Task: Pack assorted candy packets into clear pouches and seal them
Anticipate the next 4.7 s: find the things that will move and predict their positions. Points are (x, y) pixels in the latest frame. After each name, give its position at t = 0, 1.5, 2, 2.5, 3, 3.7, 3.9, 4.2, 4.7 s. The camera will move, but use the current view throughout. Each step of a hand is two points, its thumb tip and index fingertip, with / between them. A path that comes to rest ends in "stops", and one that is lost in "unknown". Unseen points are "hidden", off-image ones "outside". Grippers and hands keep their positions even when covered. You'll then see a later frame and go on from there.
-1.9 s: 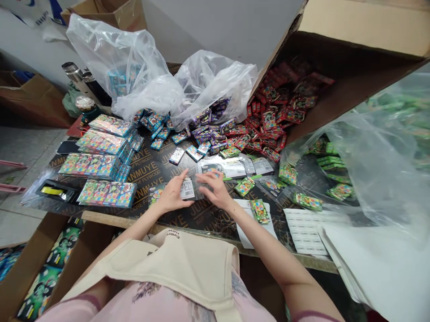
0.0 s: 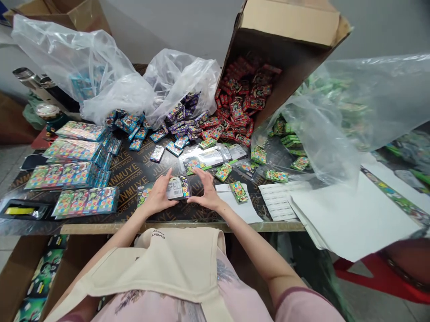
clear pouch with printed card: (165, 191) (162, 192) (166, 192) (156, 201) (157, 199) (161, 196) (165, 194) (169, 191) (169, 190)
red candy packet: hidden (191, 188) (189, 186) (183, 198) hidden hidden hidden hidden hidden
green candy packet: (208, 143) (208, 143) (208, 143) (199, 150) (191, 185) (186, 194) (186, 187) stops
left hand: (177, 201)/(172, 169) (178, 201)/(175, 169) (179, 201)/(171, 168) (174, 211)/(187, 188) (172, 206)/(178, 189) (174, 205)/(175, 172) (177, 202)/(174, 168) (180, 200)/(172, 163) (178, 202)/(167, 162)
right hand: (187, 197)/(190, 171) (190, 198)/(184, 178) (189, 176)/(187, 161) (194, 157)/(200, 143) (193, 193)/(202, 187) (191, 202)/(181, 181) (189, 200)/(183, 173) (191, 195)/(181, 165) (189, 196)/(181, 164)

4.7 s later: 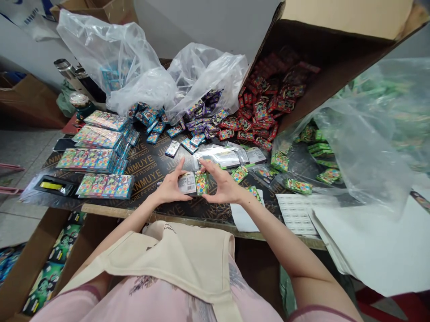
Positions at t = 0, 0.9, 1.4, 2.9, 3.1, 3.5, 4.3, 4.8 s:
clear pouch with printed card: (183, 185) (198, 194) (202, 196) stops
green candy packet: (254, 194) (254, 194) (254, 194) (245, 199) (229, 197) stops
left hand: (190, 198)/(183, 157) (193, 170)/(197, 170) (197, 171)/(196, 170) (204, 178)/(211, 179) (204, 179)/(211, 179) (204, 178)/(211, 179) (204, 181)/(204, 183) (207, 180)/(201, 181)
right hand: (203, 194)/(199, 160) (208, 169)/(214, 162) (214, 174)/(214, 169) (245, 188)/(249, 180) (247, 185)/(248, 180) (242, 191)/(240, 188) (216, 174)/(220, 176) (203, 179)/(209, 178)

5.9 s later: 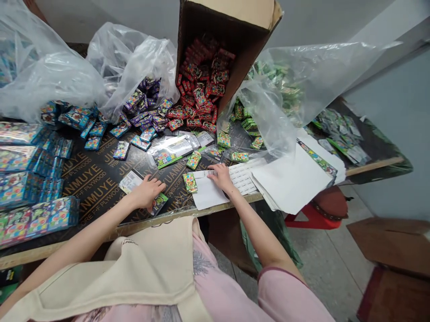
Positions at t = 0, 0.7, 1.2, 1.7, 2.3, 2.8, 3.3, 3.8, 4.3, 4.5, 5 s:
clear pouch with printed card: (143, 192) (152, 187) (152, 192) (149, 194) (145, 196) (63, 210) (23, 221) (14, 224) stops
clear pouch with printed card: hidden hidden hidden hidden (156, 152) (166, 154) (167, 154) (111, 167) (130, 195) (135, 197) (140, 187)
left hand: (151, 211)/(161, 193) (149, 173)/(150, 161) (151, 174)/(152, 169) (146, 176)/(151, 175) (149, 177)/(144, 178) (71, 217)/(62, 205) (67, 221)/(61, 212) (122, 174)/(124, 158) (140, 188)/(152, 173) (145, 186)/(153, 176) (138, 174)/(136, 187)
right hand: (208, 174)/(207, 170) (204, 173)/(202, 175) (206, 175)/(203, 178) (159, 164)/(164, 166) (141, 174)/(148, 170) (174, 157)/(176, 151) (175, 159)/(169, 152) (131, 186)/(119, 176) (139, 179)/(147, 172) (144, 183)/(138, 162) (145, 173)/(144, 167)

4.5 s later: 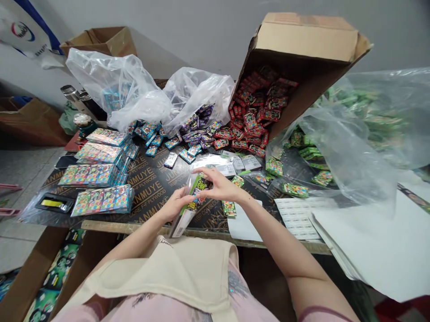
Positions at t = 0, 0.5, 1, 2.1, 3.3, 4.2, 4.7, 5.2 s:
clear pouch with printed card: (189, 204) (191, 196) (197, 193) (194, 205) (177, 205) (173, 203) (173, 205) (173, 200)
blue candy packet: hidden hidden hidden (152, 152) (160, 158) (173, 175) (199, 196) (197, 198)
left hand: (195, 196)/(201, 189) (189, 184)/(183, 195) (195, 198)/(194, 191) (193, 188)/(192, 187) (160, 199)/(161, 194) (173, 172)/(176, 179) (182, 220)/(193, 195) (184, 212)/(187, 182)
right hand: (195, 194)/(192, 174) (196, 185)/(194, 179) (200, 190)/(201, 179) (205, 189)/(201, 186) (160, 161)/(161, 148) (182, 185)/(186, 170) (201, 207)/(201, 186) (197, 214)/(200, 186)

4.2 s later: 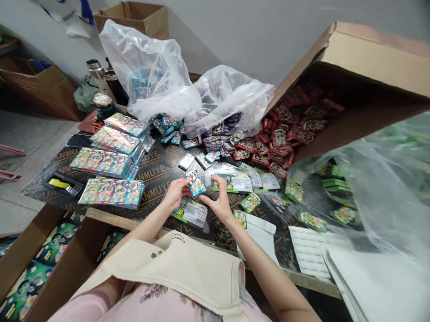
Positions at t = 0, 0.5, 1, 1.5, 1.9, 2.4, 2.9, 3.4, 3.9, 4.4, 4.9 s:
clear pouch with printed card: (188, 211) (185, 212) (187, 208) (182, 207) (178, 206) (195, 203) (200, 210) (206, 215) (206, 211) (207, 208) (187, 201)
blue candy packet: (196, 183) (220, 212) (218, 214) (208, 215) (205, 211) (214, 205) (220, 208) hidden hidden hidden hidden
purple candy packet with white back: (186, 162) (186, 162) (186, 162) (186, 162) (212, 172) (222, 199) (229, 198) (227, 212) (225, 209) (223, 201) (206, 197)
left hand: (194, 179)/(193, 185) (191, 229)/(207, 205) (195, 221)/(205, 191) (194, 221)/(211, 206) (198, 219)/(203, 206) (206, 214)/(214, 190) (212, 222)/(212, 181) (215, 230)/(217, 185) (215, 225)/(208, 177) (218, 221)/(208, 174) (204, 208)/(212, 189)
right hand: (201, 194)/(206, 179) (214, 220)/(219, 199) (210, 228)/(219, 199) (183, 169)/(188, 149) (205, 181)/(207, 158) (221, 214)/(231, 189) (225, 213)/(240, 188) (221, 226)/(222, 201) (220, 227)/(228, 196) (229, 225)/(226, 193) (239, 161)/(237, 151)

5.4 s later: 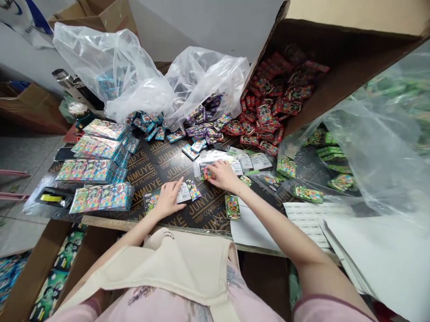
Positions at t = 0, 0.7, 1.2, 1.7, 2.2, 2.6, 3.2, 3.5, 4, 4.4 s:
clear pouch with printed card: (171, 197) (174, 206) (166, 201) (164, 201) (172, 201) (184, 198) (173, 201) (173, 201) (187, 201) (201, 209)
purple candy packet with white back: (193, 190) (198, 201) hidden hidden hidden hidden hidden hidden hidden hidden
red candy packet: (209, 173) (210, 196) (209, 193) (198, 192) (201, 194) hidden hidden hidden hidden hidden
green candy packet: (245, 182) (245, 182) (245, 182) (245, 182) (245, 182) (245, 182) (211, 195) (207, 194) (206, 194) hidden
left hand: (185, 205)/(184, 178) (186, 214)/(184, 179) (187, 207)/(186, 179) (199, 197)/(199, 202) (183, 209)/(185, 179) (192, 207)/(188, 175) (209, 193)/(211, 197) (205, 201)/(201, 192) (191, 210)/(189, 177) (191, 183)/(197, 183)
right hand: (209, 177)/(206, 164) (197, 218)/(199, 185) (208, 197)/(206, 184) (198, 209)/(205, 179) (202, 206)/(202, 184) (206, 204)/(208, 182) (214, 209)/(221, 173) (210, 206)/(212, 181) (207, 206)/(210, 175) (207, 178)/(214, 170)

